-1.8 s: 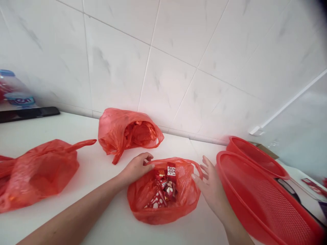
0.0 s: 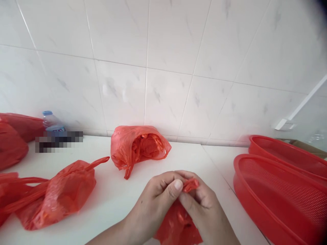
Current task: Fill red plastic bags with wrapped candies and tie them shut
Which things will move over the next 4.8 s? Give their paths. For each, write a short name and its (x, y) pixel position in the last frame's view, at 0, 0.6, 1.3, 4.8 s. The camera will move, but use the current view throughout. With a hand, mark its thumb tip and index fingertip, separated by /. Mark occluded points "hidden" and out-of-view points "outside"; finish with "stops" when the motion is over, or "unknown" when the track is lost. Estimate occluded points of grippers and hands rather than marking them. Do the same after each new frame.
red plastic bag: (179, 221) (186, 214) (188, 214) hidden
left hand: (183, 180)/(185, 191) (179, 183)/(179, 191) (178, 189)/(182, 197) (65, 240)/(86, 202)
right hand: (177, 187)/(174, 174) (201, 182)/(181, 184) (195, 186)/(184, 184) unknown

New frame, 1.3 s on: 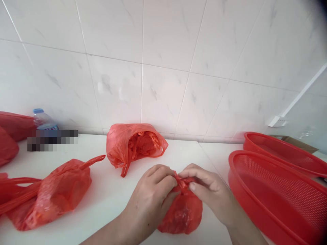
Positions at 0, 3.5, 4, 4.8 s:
left hand: (174, 185)/(177, 193) (59, 239)/(81, 201) (85, 204)/(93, 192) (125, 153)/(130, 143)

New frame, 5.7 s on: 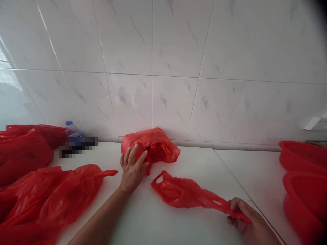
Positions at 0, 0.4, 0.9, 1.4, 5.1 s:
red plastic bag: (186, 193) (189, 185) (217, 219) (196, 217) (247, 232)
left hand: (146, 163)/(148, 154) (178, 204)/(187, 201) (184, 216)/(187, 206) (186, 206)/(185, 209) outside
right hand: (241, 199)/(237, 209) (232, 199)/(225, 194) unknown

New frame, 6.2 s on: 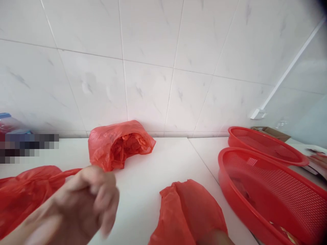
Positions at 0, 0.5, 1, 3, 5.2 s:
small white wrapped candy: hidden hidden hidden (206, 184) (158, 199)

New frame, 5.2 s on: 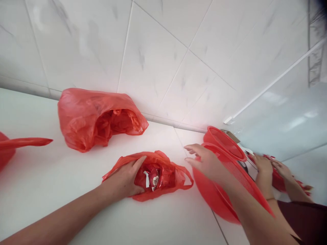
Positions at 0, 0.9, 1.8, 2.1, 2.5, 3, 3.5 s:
red plastic bag: (153, 177) (152, 177) (154, 181) (158, 177) (189, 182) (175, 177) (188, 183)
left hand: (139, 189)/(148, 159) (139, 187)/(148, 159) (134, 170)/(141, 162) (126, 156)/(126, 137) (147, 100)/(140, 83) (176, 133)/(192, 135) (195, 166)/(205, 154)
right hand: (187, 160)/(183, 151) (215, 158)/(215, 156) (185, 177)/(191, 163) (199, 169)/(198, 176) (247, 139)/(239, 138) (221, 137)/(198, 134) (195, 141)/(176, 152)

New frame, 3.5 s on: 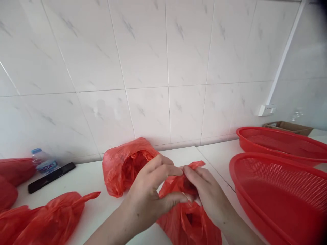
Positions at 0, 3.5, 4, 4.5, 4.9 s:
red plastic bag: (188, 214) outside stops
left hand: (185, 193)/(186, 178) (99, 206)/(105, 193) (123, 184)/(116, 166) (132, 184)/(133, 169) (135, 188)/(135, 169)

